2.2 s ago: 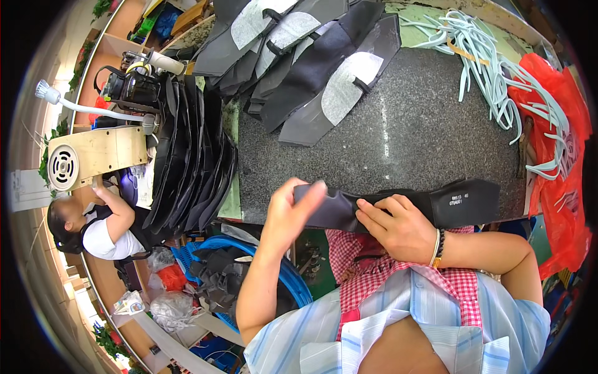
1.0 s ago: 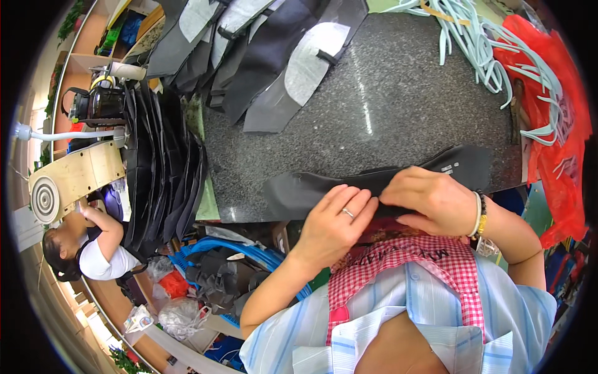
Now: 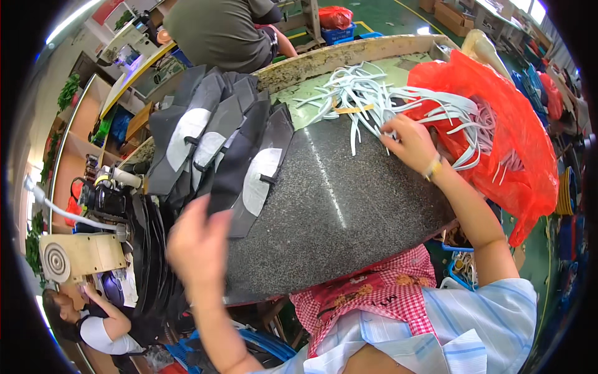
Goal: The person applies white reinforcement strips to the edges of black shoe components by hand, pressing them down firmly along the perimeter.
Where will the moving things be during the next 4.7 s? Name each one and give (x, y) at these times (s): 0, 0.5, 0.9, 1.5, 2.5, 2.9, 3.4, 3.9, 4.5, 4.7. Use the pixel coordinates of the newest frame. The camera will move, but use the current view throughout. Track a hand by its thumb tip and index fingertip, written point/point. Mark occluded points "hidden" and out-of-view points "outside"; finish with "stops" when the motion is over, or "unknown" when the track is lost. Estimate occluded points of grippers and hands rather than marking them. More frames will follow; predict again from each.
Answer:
black shoe component: (250, 170) (300, 229) (314, 253) (314, 253) (313, 256) (325, 248) (326, 248) (329, 257) (327, 255) (324, 257)
white reinforcement strip: hidden (347, 133) (348, 232) (347, 254) (330, 261) (333, 259) (329, 259) (305, 273) (301, 277) (300, 277)
left hand: (222, 221)/(199, 204) (304, 259)/(301, 242) (342, 269)/(316, 235) (284, 282)/(287, 279) (343, 285)/(327, 273) (342, 278)/(342, 257) (355, 245)/(341, 229) (357, 251)/(358, 237) (362, 254)/(360, 235) (365, 271)/(361, 254)
right hand: (379, 141)/(381, 134) (350, 131)/(344, 134) (340, 224)/(335, 256) (346, 259)/(339, 254) (345, 258)/(344, 248) (366, 232)/(367, 221) (377, 224)/(375, 210) (386, 238)/(374, 220) (394, 222)/(370, 213) (377, 266)/(348, 237)

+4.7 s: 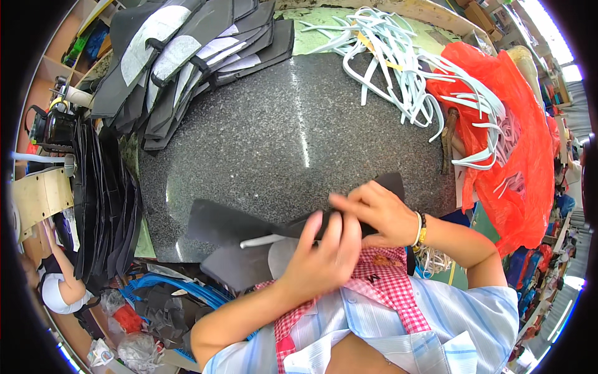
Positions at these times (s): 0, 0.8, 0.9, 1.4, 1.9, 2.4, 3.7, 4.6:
black shoe component: (306, 229) (304, 235) (306, 235) (305, 235) (307, 233) (309, 231) (77, 203) (77, 203)
black shoe component: (148, 37) (148, 37) (148, 37) (148, 37) (148, 37) (148, 37) (148, 37) (167, 48)
white reinforcement strip: hidden hidden hidden hidden hidden hidden (313, 175) (419, 173)
white reinforcement strip: hidden hidden hidden hidden hidden hidden (304, 162) (295, 68)
left hand: (345, 249)/(346, 229) (272, 263)/(258, 241) (264, 255)/(253, 241) (232, 222)/(228, 229) (209, 205)/(204, 201) (293, 267)/(302, 247) (316, 178)/(309, 169) (173, 90)/(158, 65)
right hand: (357, 243)/(334, 203) (299, 258)/(278, 240) (302, 261)/(281, 243) (297, 265)/(275, 244) (288, 259)/(252, 230) (335, 266)/(315, 251) (324, 165)/(324, 170) (427, 150)/(419, 153)

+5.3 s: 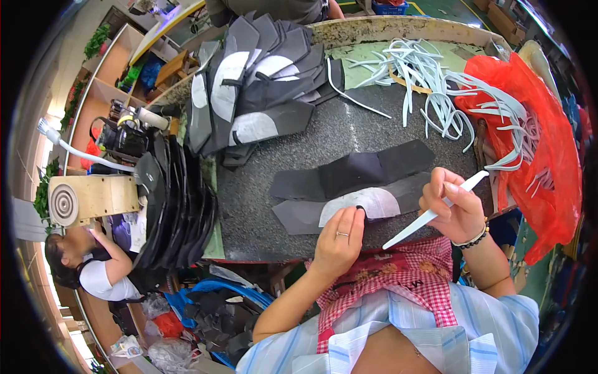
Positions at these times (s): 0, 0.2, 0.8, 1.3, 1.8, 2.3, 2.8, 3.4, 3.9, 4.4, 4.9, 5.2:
black shoe component: (355, 189) (355, 204) (362, 215) (361, 216) (370, 212) (373, 208) (369, 222) (368, 221) (371, 216) (372, 210) (372, 221) (371, 223)
white reinforcement strip: (435, 210) (414, 225) (370, 222) (371, 218) (373, 218) (370, 217) (328, 226) (329, 226) (332, 220) (340, 219) (326, 217) (335, 217)
left hand: (357, 229)/(358, 210) (367, 247)/(371, 227) (325, 234)/(319, 234) (379, 251)/(380, 234) (382, 248)/(391, 225) (389, 214)/(384, 196) (394, 223)/(397, 208) (395, 224)/(400, 206) (345, 248)/(350, 227) (347, 254)/(358, 225) (350, 249)/(352, 222) (344, 251)/(333, 223)
right hand: (450, 184)/(437, 195) (430, 199)/(416, 213) (383, 220)/(385, 214) (382, 217)/(388, 206) (412, 198)/(417, 186) (428, 196)/(424, 181) (433, 196)/(426, 196) (446, 200)/(427, 183) (398, 240)/(383, 220) (364, 207)/(358, 201) (371, 228)/(369, 219) (354, 226)/(347, 208)

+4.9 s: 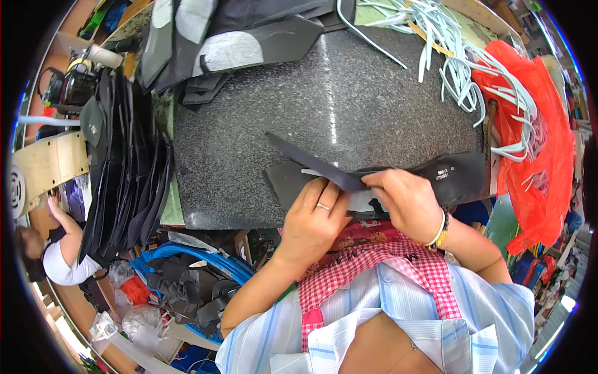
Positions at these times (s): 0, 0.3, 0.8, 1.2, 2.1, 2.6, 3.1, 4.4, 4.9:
black shoe component: (374, 185) (373, 187) (370, 190) (366, 192) (374, 186) (364, 188) (89, 165) stops
black shoe component: (194, 14) (194, 14) (194, 14) (194, 14) (194, 14) (194, 14) (194, 14) (329, 113) (376, 182)
white reinforcement strip: (316, 174) (328, 175) hidden hidden hidden hidden hidden hidden hidden
white reinforcement strip: (366, 39) (366, 39) (366, 39) (366, 39) (366, 39) (366, 39) (374, 33) (486, 133) (417, 197)
left hand: (340, 215)/(348, 182) (333, 217)/(326, 182) (324, 215)/(311, 181) (284, 163)/(272, 175) (354, 224)/(363, 203) (352, 205)/(358, 194) (214, 80)/(201, 27) (327, 155)/(334, 137) (358, 218)/(350, 205)
right hand: (374, 193)/(373, 182) (354, 189)/(347, 166) (344, 211)/(328, 184) (337, 219)/(324, 190) (403, 221)/(382, 203) (463, 163)/(454, 125) (379, 49)/(381, 53) (480, 145)/(472, 163) (402, 213)/(391, 210)

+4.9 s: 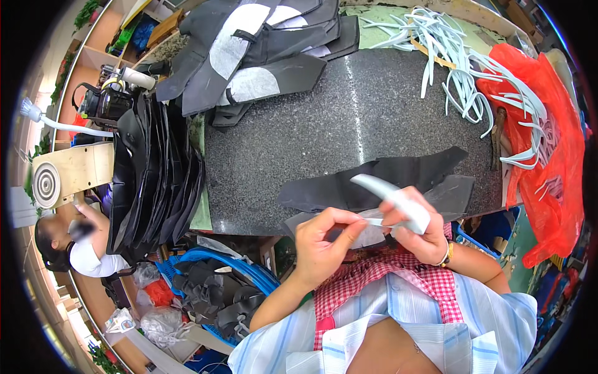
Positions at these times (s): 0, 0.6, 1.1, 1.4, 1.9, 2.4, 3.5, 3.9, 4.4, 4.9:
black shoe component: (374, 194) (374, 194) (377, 201) (381, 198) (386, 201) (390, 214) (384, 207) (374, 210) (369, 211) (374, 221)
white reinforcement strip: (411, 210) (379, 210) (379, 210) (380, 209) (380, 208) (341, 218) (327, 213) (342, 213) (340, 212) hidden
left hand: (361, 229)/(354, 217) (328, 219)/(324, 215) (378, 239)/(383, 219) (381, 235)/(393, 207) (405, 192)/(405, 166) (406, 215)/(414, 195) (374, 246)/(366, 221) (319, 232)/(322, 213) (319, 228)/(320, 209) (312, 223)/(305, 214)
right hand: (401, 226)/(391, 222) (391, 211)/(396, 206) (429, 201)/(430, 193) (426, 194)/(437, 176) (443, 211)/(438, 190) (437, 212)/(434, 186) (410, 234)/(391, 211) (372, 221)/(360, 202) (365, 216)/(354, 200) (367, 248)/(349, 228)

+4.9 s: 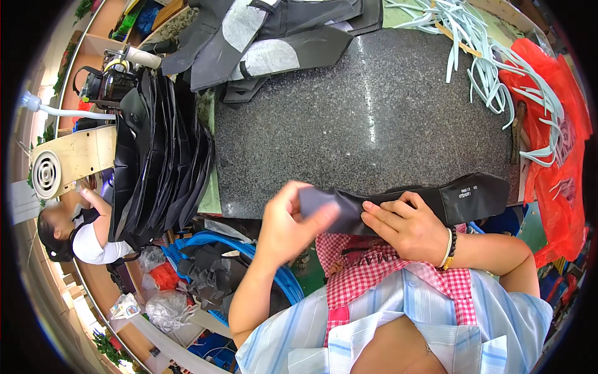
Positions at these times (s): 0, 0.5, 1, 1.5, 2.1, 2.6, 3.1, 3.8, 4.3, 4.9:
black shoe component: (397, 208) (393, 210) (394, 208) (398, 204) (125, 146) (126, 151) stops
black shoe component: (232, 19) (232, 19) (232, 19) (232, 19) (232, 19) (253, 4) (408, 135) (407, 176) stops
white reinforcement strip: hidden hidden hidden hidden hidden (444, 54) (460, 63) (451, 218) (406, 188) (407, 185)
left hand: (330, 208)/(322, 198) (319, 194)/(307, 198) (368, 247)/(369, 217) (397, 231)/(402, 217) (131, 160)/(124, 155) (259, 42)/(235, 5) (370, 168)/(381, 144) (389, 208)/(382, 202) (347, 187)/(342, 185) (412, 227)/(404, 192)
right hand: (386, 235)/(369, 214) (377, 239)/(363, 220) (410, 239)/(395, 220) (458, 222)/(447, 199) (463, 127)/(461, 110) (450, 78)/(456, 77) (467, 57)/(460, 58) (434, 208)/(420, 207) (422, 188)/(426, 184) (449, 191)/(451, 181)

